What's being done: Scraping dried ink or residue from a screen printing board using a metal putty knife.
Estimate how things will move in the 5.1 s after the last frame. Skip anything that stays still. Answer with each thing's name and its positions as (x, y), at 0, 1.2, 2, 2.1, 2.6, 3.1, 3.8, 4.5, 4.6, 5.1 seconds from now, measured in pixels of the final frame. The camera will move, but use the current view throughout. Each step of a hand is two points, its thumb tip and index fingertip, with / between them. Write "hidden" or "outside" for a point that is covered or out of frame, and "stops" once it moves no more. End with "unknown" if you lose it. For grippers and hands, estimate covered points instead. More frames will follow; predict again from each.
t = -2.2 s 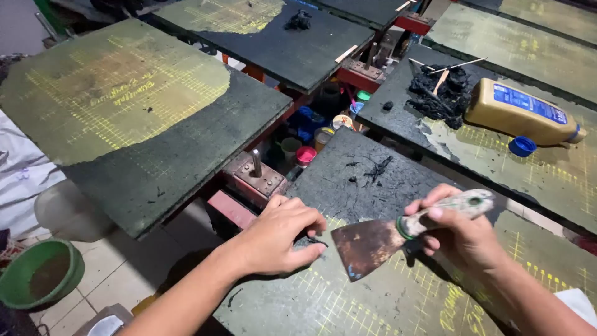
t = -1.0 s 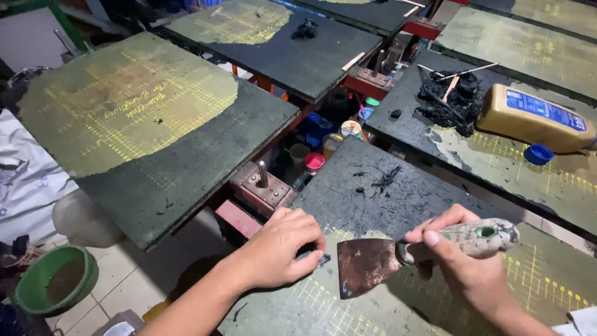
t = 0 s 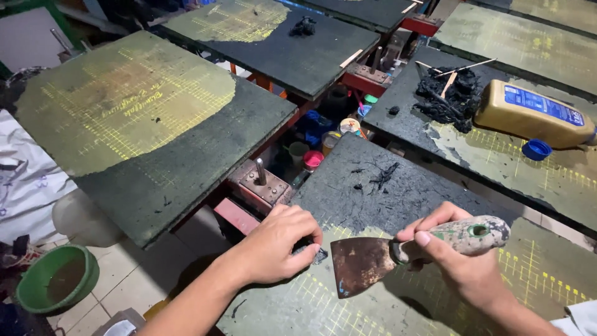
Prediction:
rusty metal putty knife: (394, 251) (388, 247) (392, 249) (384, 251) (392, 245) (387, 248) (385, 249) (382, 249) (393, 246) (380, 250)
right hand: (419, 234)/(421, 234) (412, 233)/(415, 231) (416, 236)/(418, 237) (408, 240)/(411, 238) (415, 230)/(417, 231) (411, 236)/(414, 237) (406, 236)/(408, 236) (403, 240)/(406, 235) (419, 229)/(420, 230) (402, 242)/(406, 244)

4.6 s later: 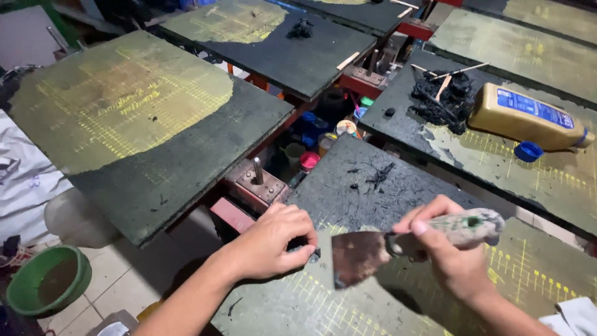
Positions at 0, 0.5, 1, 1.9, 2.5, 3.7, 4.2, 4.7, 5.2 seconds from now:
rusty metal putty knife: (388, 244) (375, 247) (382, 251) (379, 253) (378, 254) (382, 254) (375, 250) (378, 243) (375, 265)
small clump of dried black ink: (310, 249) (307, 250) (306, 249) (301, 245) (302, 245) (305, 250) (303, 245) (311, 225) (315, 239)
left hand: (312, 248)/(308, 251) (309, 245)/(306, 250) (308, 246)/(306, 250) (311, 255)/(321, 244) (312, 246)/(313, 250) (311, 246)/(309, 250) (311, 243)/(311, 248) (305, 234)/(320, 216) (316, 237)/(322, 234)
right hand: (413, 227)/(415, 228) (397, 240)/(401, 241) (403, 241)/(403, 241) (399, 250)/(403, 237) (395, 254)/(398, 253) (398, 247)/(399, 251) (390, 247)/(392, 248) (426, 258)/(400, 231) (412, 310)/(386, 276)

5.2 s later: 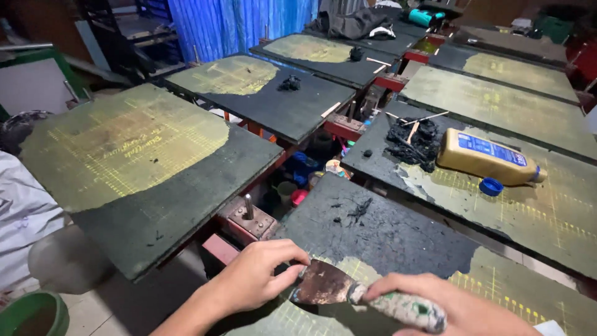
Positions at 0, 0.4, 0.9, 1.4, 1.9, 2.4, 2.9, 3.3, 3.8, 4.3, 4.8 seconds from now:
rusty metal putty knife: (353, 291) (332, 317) (343, 300) (348, 297) outside (340, 261) (288, 306) (339, 255) (353, 307) (344, 296) (340, 287)
small clump of dried black ink: (300, 271) (308, 256) (317, 239) (326, 224) (324, 229) stops
left hand: (301, 268)/(306, 266) (337, 228)/(339, 223) (329, 228)/(317, 224) (323, 221)/(333, 206) (295, 237)/(301, 231) (272, 223)/(280, 221) (233, 263)/(242, 265) (239, 247)/(247, 244) (245, 280)/(229, 292) (239, 279)/(228, 288) (246, 283)/(225, 288)
right hand: (386, 331)/(363, 302) outside (367, 331)/(348, 288) (357, 316)/(348, 288) outside (348, 280)/(344, 248) (297, 325)/(290, 297) (350, 278)/(342, 243) (361, 325)/(345, 298) (357, 316)/(343, 285) (348, 307)/(337, 281)

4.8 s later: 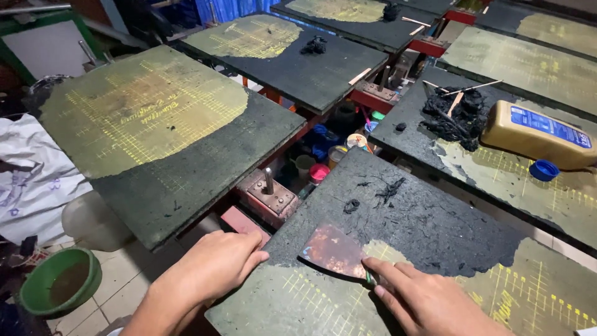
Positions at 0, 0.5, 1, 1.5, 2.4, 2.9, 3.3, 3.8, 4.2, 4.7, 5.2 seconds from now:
rusty metal putty knife: (366, 268) (362, 272) (364, 274) (401, 298) (404, 283) (393, 284) (389, 283) (388, 289) (391, 289) (390, 268) (387, 264)
left hand: (267, 255)/(245, 260) (341, 193)/(359, 185) (344, 188)/(360, 167) (307, 249)/(314, 236) (336, 247)/(346, 209) (320, 206)/(312, 211) (321, 207)/(312, 210) (334, 197)/(326, 199) (351, 198)/(326, 212) (311, 250)/(329, 231) (320, 235)/(337, 219)
right hand: (374, 289)/(362, 261) (370, 298)/(357, 266) (379, 303)/(358, 265) (417, 329)/(419, 299) (446, 326)/(408, 272) (429, 319)/(409, 278) (419, 320)/(401, 280) (403, 314)/(394, 287) (416, 319)/(393, 280) (409, 284)/(383, 262) (412, 282)/(392, 266)

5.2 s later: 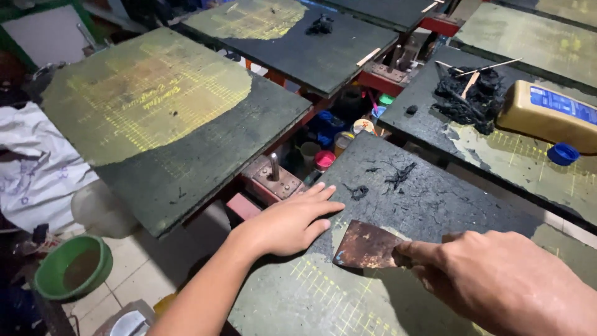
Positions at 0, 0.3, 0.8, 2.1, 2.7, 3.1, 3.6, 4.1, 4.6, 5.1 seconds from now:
rusty metal putty knife: (396, 253) (399, 254) (399, 254) (396, 258) (371, 299) (368, 288) (386, 290) (385, 284) stops
left hand: (326, 223)/(344, 207) (330, 232)/(342, 206) (332, 232)/(344, 205) (331, 226)/(342, 204) (336, 293)/(349, 274) (341, 305)/(353, 278) (315, 276)/(326, 257) stops
right hand: (422, 272)/(401, 255) (420, 274)/(410, 267) (423, 270)/(424, 269) (429, 288)/(390, 261) (432, 323)/(381, 319) (365, 327)/(353, 293) (381, 311)/(379, 292) (385, 293)/(377, 282) (388, 296)/(380, 284) (381, 293)/(377, 282)

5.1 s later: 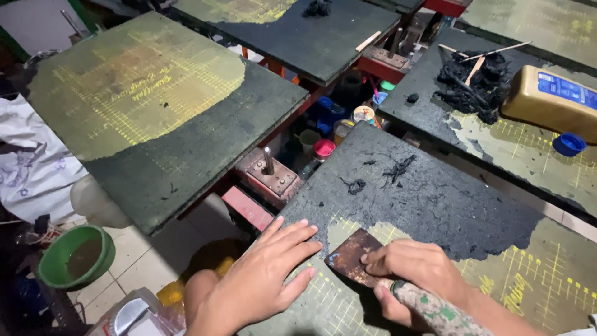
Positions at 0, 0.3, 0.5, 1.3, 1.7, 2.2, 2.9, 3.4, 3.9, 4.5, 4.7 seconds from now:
rusty metal putty knife: (382, 278) (385, 280) (380, 279) (372, 285) (380, 285) (378, 275) (376, 283) (370, 280) (372, 280) (367, 290) (368, 289)
right hand: (376, 289)/(373, 277) (377, 290)/(375, 278) (374, 285)/(373, 279) (367, 292)/(366, 284) (374, 292)/(376, 284) (367, 280)/(370, 276) (367, 291)/(378, 284) (361, 284)/(367, 279) (363, 284)/(369, 284) (359, 293)/(361, 286) (362, 295)/(362, 289)

